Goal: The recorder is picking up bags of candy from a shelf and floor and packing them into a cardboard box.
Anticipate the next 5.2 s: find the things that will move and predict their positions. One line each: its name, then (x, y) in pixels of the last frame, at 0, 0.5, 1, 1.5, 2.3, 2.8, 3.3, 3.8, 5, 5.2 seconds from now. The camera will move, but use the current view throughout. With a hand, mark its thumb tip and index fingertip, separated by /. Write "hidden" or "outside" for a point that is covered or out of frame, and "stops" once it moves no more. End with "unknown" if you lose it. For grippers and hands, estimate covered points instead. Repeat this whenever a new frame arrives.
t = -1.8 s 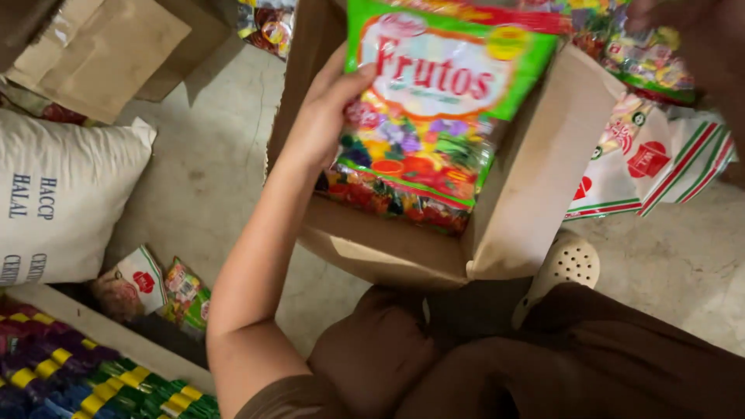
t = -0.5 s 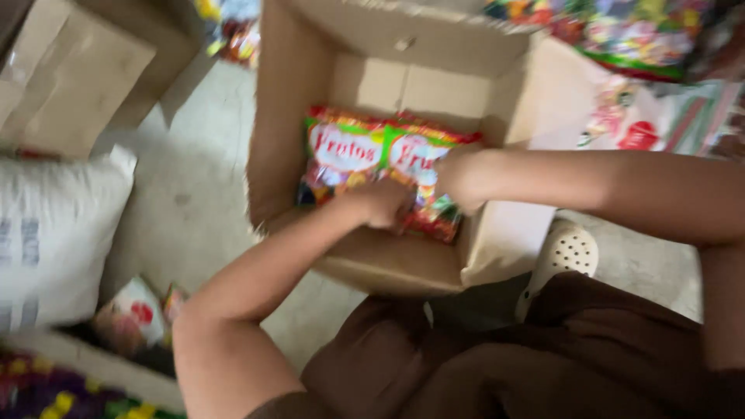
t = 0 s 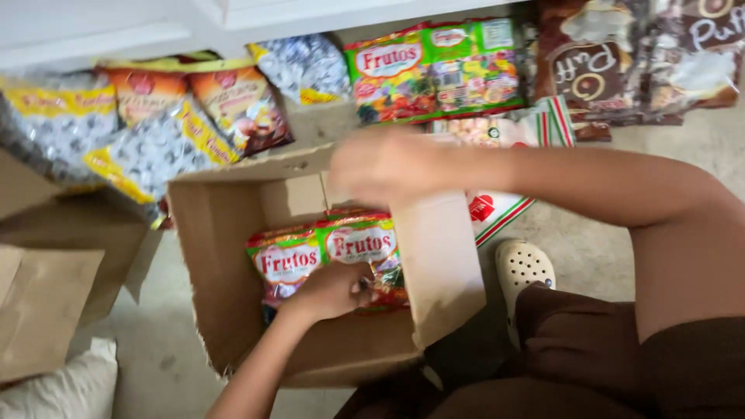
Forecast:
green Frutos candy bag: (475, 66) (467, 63) (458, 48) (491, 25) (333, 180) (301, 269) (317, 282) (300, 282) (290, 274) (290, 274)
green Frutos candy bag: (390, 78) (390, 78) (390, 78) (390, 78) (390, 78) (390, 78) (390, 78) (390, 78) (380, 61) (390, 65)
left hand: (373, 300)/(368, 286) (440, 176)/(433, 170) (430, 166)/(427, 164) (411, 164)/(408, 155) (280, 238)/(251, 196) (264, 292)/(260, 255) (290, 269)/(300, 251) (292, 271)/(282, 246) (334, 192)/(326, 183) (339, 190)/(334, 183)
right hand: (362, 193)/(341, 185) (477, 108)/(456, 82) (470, 80)/(460, 58) (531, 12)/outside (388, 183)/(378, 164) (358, 261)/(347, 246) (351, 310)/(344, 287) (362, 322)/(344, 327) (412, 112)/(398, 82) (410, 121)/(383, 81)

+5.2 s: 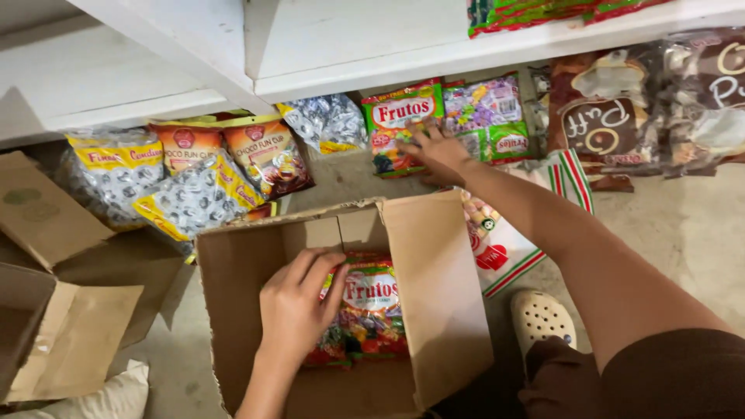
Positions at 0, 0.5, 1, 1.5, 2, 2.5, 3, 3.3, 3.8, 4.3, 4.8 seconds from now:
green Frutos candy bag: (404, 128) (413, 102) (328, 234) (298, 274) (366, 325) (386, 317) (375, 311) (376, 295) (384, 320) stops
green Frutos candy bag: hidden (371, 145) (371, 145) (371, 145) (371, 145) (371, 145) (371, 145) (371, 145) (398, 131) (408, 130) (423, 97)
left hand: (342, 266)/(337, 260) (346, 261)/(340, 251) (314, 268)/(313, 216) (268, 314)/(245, 259) (340, 338)/(342, 308) (353, 348)/(344, 348) (359, 363)/(363, 360) (373, 357)/(368, 345) (387, 333)/(389, 306) (375, 326)/(376, 301) (357, 295)/(350, 268)
right hand: (423, 177)/(398, 141) (437, 110)/(431, 100) (390, 311)/(341, 270) (347, 271)/(320, 182) (368, 311)/(350, 291) (392, 274)/(382, 269) (387, 312)/(370, 312) (350, 234)/(339, 227) (408, 146)/(435, 116) (422, 130)/(445, 120) (447, 106)/(477, 104)

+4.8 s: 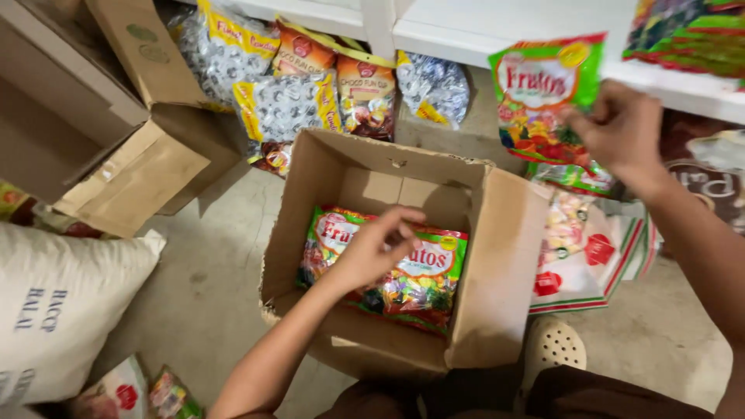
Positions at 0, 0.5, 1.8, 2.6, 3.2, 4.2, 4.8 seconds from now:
green Frutos candy bag: (545, 102) (457, 206) (329, 283) (304, 261) stops
green Frutos candy bag: (573, 175) (573, 175) (573, 175) (573, 175) (570, 175) (577, 170) (490, 195)
left hand: (415, 248)/(419, 222) (418, 257)/(388, 196) (293, 266)/(282, 248) (324, 286)/(309, 252) (568, 251)/(578, 230) (569, 217)/(559, 122) (436, 200)/(447, 179)
right hand: (565, 118)/(595, 125) (478, 222)/(494, 162) (365, 313)/(331, 296) (351, 271)/(321, 244) (602, 227)/(594, 208) (648, 176)/(665, 147) (562, 179)/(556, 135)

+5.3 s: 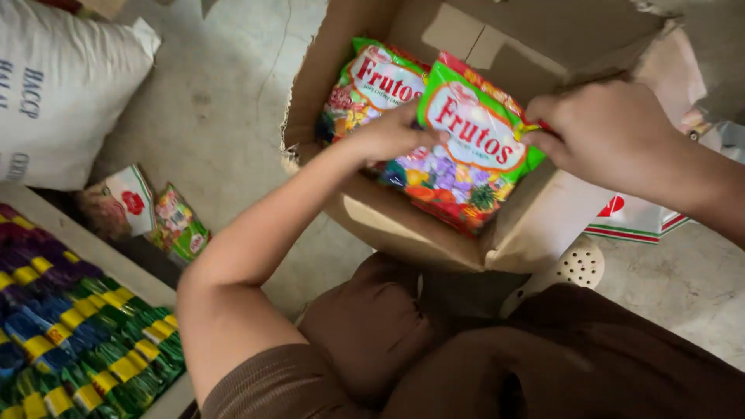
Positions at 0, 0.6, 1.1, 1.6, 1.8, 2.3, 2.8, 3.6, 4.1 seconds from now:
green Frutos candy bag: (466, 145) (458, 146) (479, 134) (475, 145) (453, 167) (462, 203) stops
green Frutos candy bag: (178, 223) (178, 223) (178, 223) (167, 229) (169, 236) (168, 124) (456, 139) (484, 117) (398, 176)
left hand: (445, 137)/(448, 113) (427, 166)/(398, 157) (324, 71)/(293, 57) (202, 231)/(173, 244) (196, 236)/(194, 240) (187, 190)/(175, 176) (403, 212)/(408, 198) (342, 163)/(325, 123) (373, 174)/(376, 134)
right hand: (534, 140)/(542, 124) (488, 181)/(435, 159) (515, 158)/(467, 143) (465, 156)/(439, 141) (438, 187)/(413, 174) (399, 148)/(370, 126) (478, 137)/(467, 93) (509, 174)/(512, 125) (462, 195)/(470, 146)

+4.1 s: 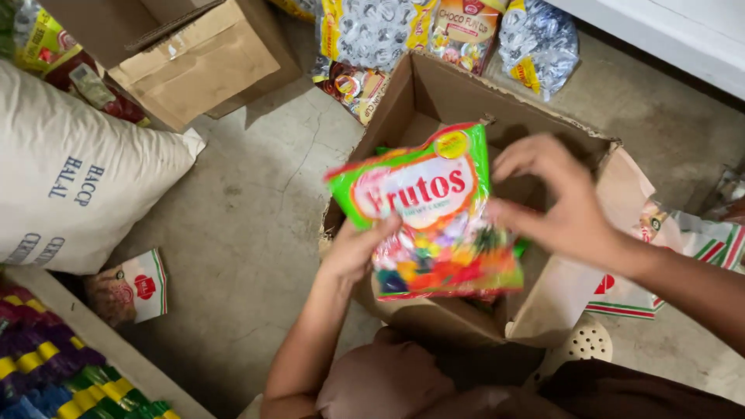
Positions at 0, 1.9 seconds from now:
green Frutos candy bag: (427, 215) (485, 181)
square open cardboard box: (477, 204) (480, 181)
right hand: (488, 228)/(493, 187) (672, 181)/(671, 179)

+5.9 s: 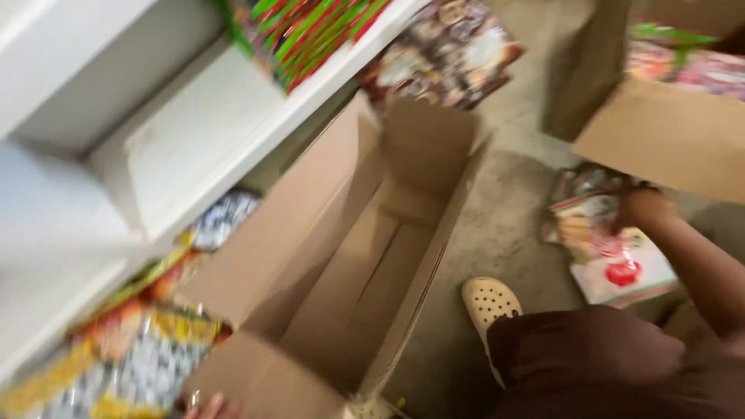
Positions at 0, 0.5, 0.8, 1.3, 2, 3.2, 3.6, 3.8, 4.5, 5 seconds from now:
long open cardboard box: hidden (402, 269) (407, 260) (398, 245) (382, 248) stops
white marshmallow bags with red and green stripes: (608, 239) (528, 294) (528, 294) (528, 294) (528, 294) (528, 294) (528, 294) (528, 294) (528, 294) hidden
clear and yellow bag of silver candies: (157, 361) (157, 361) (157, 361) (157, 361) (171, 334) (370, 273) (350, 273) (335, 275) (345, 276) (345, 278)

